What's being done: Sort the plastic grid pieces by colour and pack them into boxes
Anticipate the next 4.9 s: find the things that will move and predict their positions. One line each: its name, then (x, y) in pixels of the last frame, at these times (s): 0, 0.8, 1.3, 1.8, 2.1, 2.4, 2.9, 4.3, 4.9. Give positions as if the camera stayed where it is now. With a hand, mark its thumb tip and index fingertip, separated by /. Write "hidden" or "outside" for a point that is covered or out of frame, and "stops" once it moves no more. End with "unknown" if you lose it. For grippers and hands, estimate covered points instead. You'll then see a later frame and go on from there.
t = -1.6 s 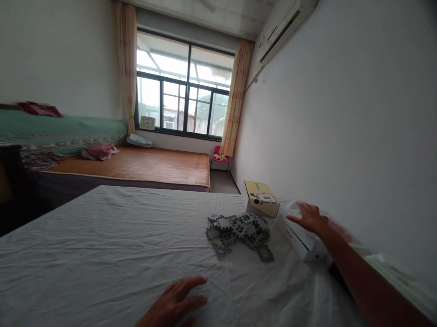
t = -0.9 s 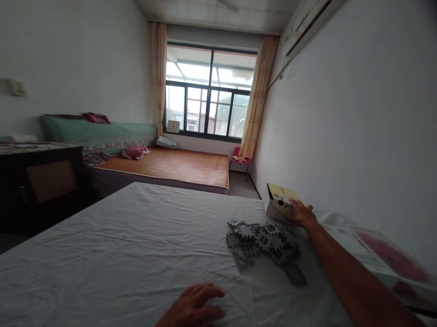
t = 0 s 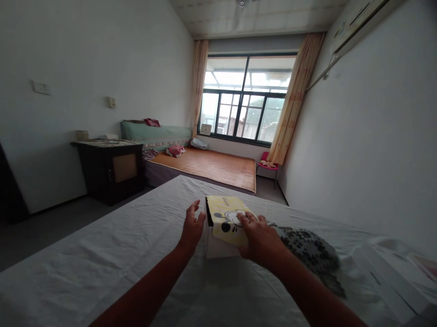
yellow cartoon box lid: (229, 219) (247, 194) (235, 200) stops
white cardboard shoebox base: (224, 245) (214, 263) (225, 260) (223, 249) (223, 249) (223, 249) (229, 257) (243, 262) (244, 264)
pile of grey plastic grid pieces: (307, 247) (307, 247) (307, 247) (316, 247) (304, 240) (305, 242) (296, 244) (294, 243) (303, 254)
left hand: (204, 212)/(201, 202) (190, 245)/(192, 224) (202, 241)/(205, 222) (310, 239)/(291, 219) (300, 259)/(299, 232) (303, 259)/(304, 241) (213, 219)/(212, 213) (220, 227)/(221, 219) (221, 227)/(221, 220)
right hand: (242, 248)/(237, 213) (260, 201)/(258, 205) (261, 212)/(258, 215) unknown

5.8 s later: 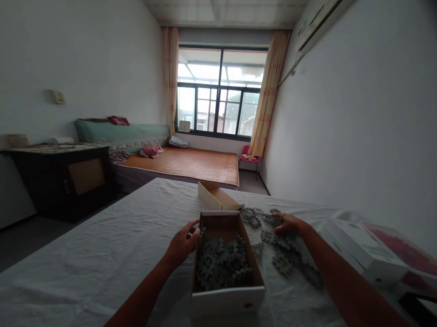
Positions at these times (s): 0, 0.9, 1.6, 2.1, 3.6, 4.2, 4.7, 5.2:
pile of grey plastic grid pieces: (283, 245) (225, 258) stops
small bunch of grey grid pieces: hidden hidden hidden hidden (318, 291) (318, 291) (318, 291) (307, 285)
right hand: (277, 232)/(273, 217) (250, 228)/(245, 211) unknown

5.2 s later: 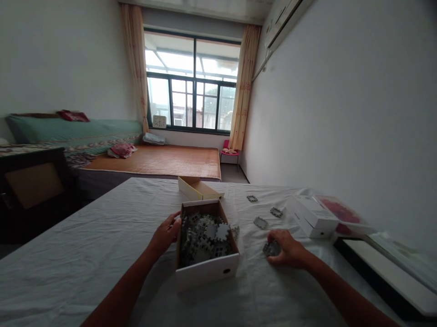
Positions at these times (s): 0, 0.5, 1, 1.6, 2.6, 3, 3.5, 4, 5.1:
yellow cartoon box lid: (199, 190) (199, 190) (199, 190) (199, 190) (199, 190) (199, 190) (199, 190) (199, 190) (219, 172)
grey square grid piece: (252, 199) (252, 199) (252, 199) (252, 199) (250, 195) (204, 209) hidden hidden hidden
grey square grid piece: (277, 213) (277, 213) (277, 213) (277, 213) hidden hidden (283, 240) (193, 220) hidden
small bunch of grey grid pieces: (272, 248) (258, 220) (249, 212) hidden hidden hidden hidden hidden hidden
right hand: (272, 255)/(269, 242) (259, 231)/(257, 216) (247, 222)/(250, 209) (245, 241)/(237, 228) (246, 201)/(249, 196) (214, 204)/(214, 195) (284, 250)/(279, 238) (216, 239)/(199, 226) (244, 183)/(240, 180)

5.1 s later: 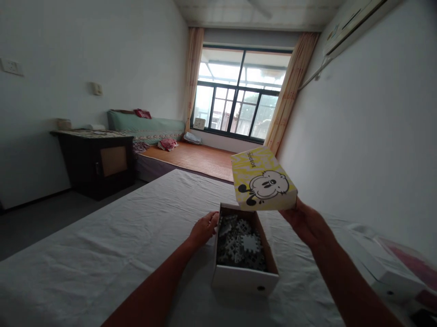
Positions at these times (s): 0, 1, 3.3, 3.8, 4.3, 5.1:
yellow cartoon box lid: (263, 180) (244, 242) (399, 309) stops
white cardboard shoebox base: (243, 253) (239, 282) (345, 298) stops
right hand: (292, 198)/(286, 194) (282, 267)/(273, 251) (263, 275)/(251, 276) (266, 256)/(256, 272) (263, 260)/(257, 273) (266, 271)/(263, 283)

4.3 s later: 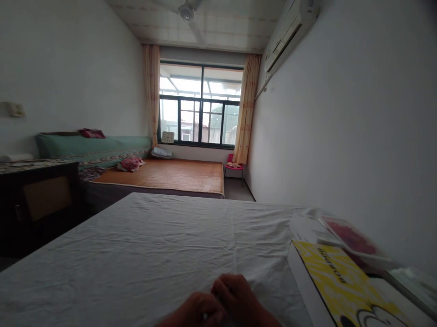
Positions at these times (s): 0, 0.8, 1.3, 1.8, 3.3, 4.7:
yellow cartoon box lid: (345, 283) (345, 283) (345, 283) (345, 283) (343, 302) (118, 233)
white cardboard shoebox base: (305, 286) (305, 286) (305, 286) (305, 286) outside outside
flat black box with white insert: (396, 300) (396, 300) (396, 300) (396, 300) outside (117, 266)
left hand: (227, 319)/outside (231, 316)/outside (225, 318)/outside (225, 312)/outside (339, 311)/(321, 289) outside
right hand: (216, 282)/(213, 298) (219, 294)/(219, 309) (219, 296)/(220, 310) (219, 294)/(218, 305) outside (131, 324)/(143, 295)

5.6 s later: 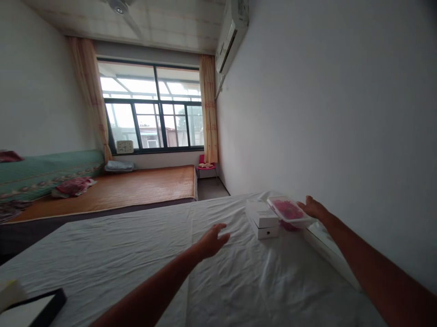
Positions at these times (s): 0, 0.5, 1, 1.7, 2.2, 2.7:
small white carton: (263, 219) (262, 219) (218, 228) (144, 245) (62, 257) hidden
clear tub of pink pieces: (289, 213) (289, 213) (269, 217) (189, 228) (124, 241) hidden
left hand: (228, 236)/(227, 227) (250, 214)/(248, 216) unknown
right hand: (297, 202)/(305, 199) (286, 206)/(292, 211) (268, 211)/(275, 218) (182, 224)/(191, 227) (114, 237)/(130, 237) unknown

